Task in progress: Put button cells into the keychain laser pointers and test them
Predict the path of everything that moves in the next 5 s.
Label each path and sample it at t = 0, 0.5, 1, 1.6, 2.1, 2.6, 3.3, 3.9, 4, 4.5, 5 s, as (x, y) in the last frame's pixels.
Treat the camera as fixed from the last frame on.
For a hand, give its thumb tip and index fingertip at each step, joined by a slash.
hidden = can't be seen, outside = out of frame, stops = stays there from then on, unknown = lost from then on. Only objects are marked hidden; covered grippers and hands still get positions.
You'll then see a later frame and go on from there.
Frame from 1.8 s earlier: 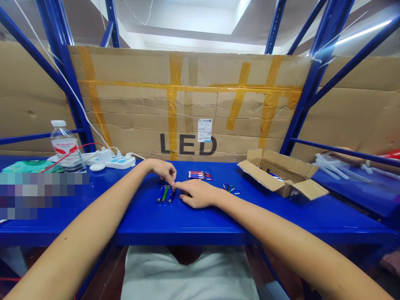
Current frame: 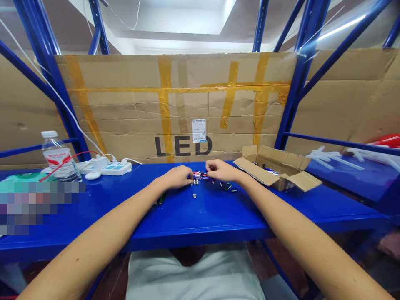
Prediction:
blue-purple laser pointer: (210, 175) (206, 173) (203, 176) (203, 177) (202, 177) (203, 181) (203, 180) stops
silver button cell: (191, 181) (188, 184) (188, 185) (198, 170) (201, 174) hidden hidden hidden hidden hidden hidden
silver button cell: hidden (188, 186) (188, 186) (188, 186) (188, 186) (188, 186) (190, 184) (200, 174) hidden hidden hidden
left hand: (191, 181)/(191, 183) (185, 181)/(191, 182) (184, 184)/(187, 185) (196, 170)/(199, 170) (200, 175)/(204, 176) (187, 183)/(190, 185) (188, 184)/(188, 186) (197, 175)/(200, 176) (191, 176)/(194, 177) (181, 187)/(185, 188) (187, 183)/(188, 185)
right hand: (209, 174)/(211, 173) (206, 178)/(207, 171) (204, 179)/(201, 177) (202, 181)/(202, 180) (202, 179)/(201, 179) (207, 184)/(201, 183) stops

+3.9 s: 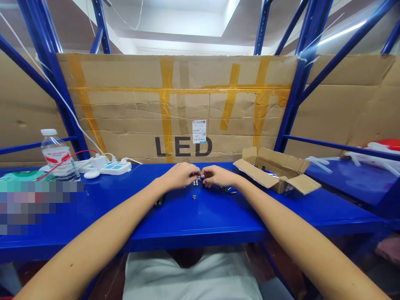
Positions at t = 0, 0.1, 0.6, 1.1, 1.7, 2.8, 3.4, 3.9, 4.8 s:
blue-purple laser pointer: (202, 179) (202, 178) (202, 179) (202, 179) (202, 178) (199, 174) (200, 170) stops
silver button cell: (194, 197) (194, 197) (194, 197) (194, 197) (194, 197) (196, 172) hidden hidden hidden
left hand: (197, 176)/(200, 177) (191, 177)/(194, 178) (181, 188)/(185, 189) (187, 184)/(188, 185) (198, 175)/(202, 176) (193, 174)/(194, 176) (196, 172)/(195, 174) stops
right hand: (205, 183)/(203, 180) (206, 183)/(203, 180) (206, 184)/(203, 181) (206, 184)/(202, 181) (202, 181)/(203, 179) (200, 177)/(197, 178) (205, 173)/(203, 172) (201, 170)/(200, 174) (204, 170)/(199, 172)

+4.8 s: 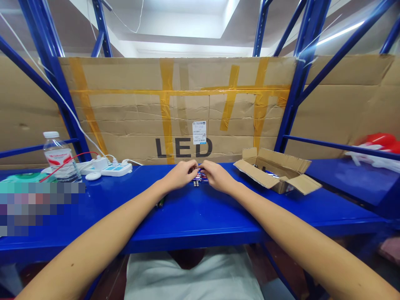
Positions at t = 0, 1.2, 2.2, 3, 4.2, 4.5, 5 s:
blue-purple laser pointer: (200, 168) (201, 170) (202, 172) (203, 173) (200, 170) (200, 173) (192, 159)
left hand: (198, 171)/(197, 173) (198, 173)/(198, 174) (199, 172)/(200, 175) (200, 173)/(201, 175) (204, 181)/(205, 164) (202, 186)/(207, 165) (201, 170)/(194, 151)
right hand: (204, 171)/(199, 173) (202, 171)/(202, 177) (202, 173)/(204, 174) (203, 172)/(205, 177) (198, 165)/(202, 169) (198, 165)/(200, 169) (219, 181)/(224, 181)

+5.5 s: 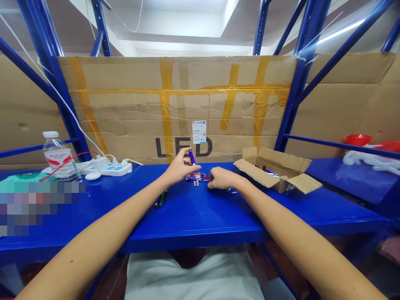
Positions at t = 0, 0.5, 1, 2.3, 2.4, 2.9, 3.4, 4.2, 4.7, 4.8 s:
blue-purple laser pointer: (192, 157) (195, 160) (193, 158) (198, 164) (200, 167) (202, 166) (202, 163) (201, 167) (204, 163) (206, 162)
laser pointer end cap: (212, 175) (202, 170) (205, 168) (209, 163) (207, 163) (206, 164) hidden hidden hidden hidden
left hand: (201, 167)/(194, 149) (203, 172)/(197, 151) (200, 169)/(196, 148) (199, 168)/(201, 170) (201, 170)/(202, 174) (202, 170)/(200, 175) (197, 164)/(195, 170) (202, 166)/(196, 175) (178, 143)/(193, 151) (177, 144)/(192, 151)
right hand: (210, 186)/(213, 184) (202, 170)/(205, 170) (204, 166)/(207, 167) (209, 166)/(211, 168) (209, 165)/(211, 167) (210, 165)/(208, 168) (209, 162)/(210, 165) (198, 171)/(200, 176) (204, 164)/(207, 166) (205, 163)/(210, 164)

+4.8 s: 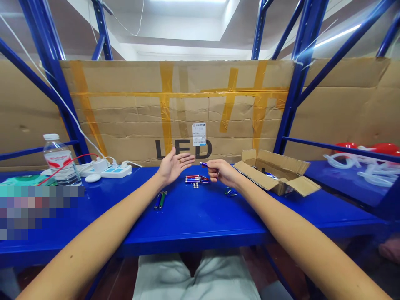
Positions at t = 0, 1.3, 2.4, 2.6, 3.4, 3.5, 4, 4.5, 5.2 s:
right hand: (205, 166)/(209, 167) (203, 169)/(204, 172) (205, 170)/(202, 171) (204, 170)/(202, 172) (207, 169)/(203, 169) stops

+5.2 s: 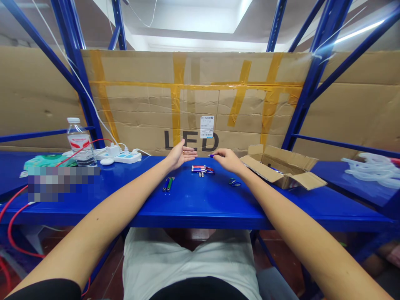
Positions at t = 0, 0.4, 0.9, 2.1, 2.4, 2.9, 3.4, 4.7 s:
blue-purple laser pointer: (212, 157) (212, 155) (210, 155) (202, 159) (200, 159) (199, 165) stops
left hand: (184, 139)/(195, 148) (184, 139)/(195, 148) (190, 140)/(197, 149) (197, 157)/(196, 158) (195, 161)/(195, 161) (195, 166)/(195, 166) (196, 166)/(197, 166) (175, 178)/(171, 175)
right hand: (214, 156)/(209, 158) (214, 154)/(210, 156) (210, 155)/(207, 159) (208, 160)/(207, 162) (206, 161)/(205, 164) (207, 165)/(206, 167) (208, 165)/(206, 167) (175, 185)/(169, 185)

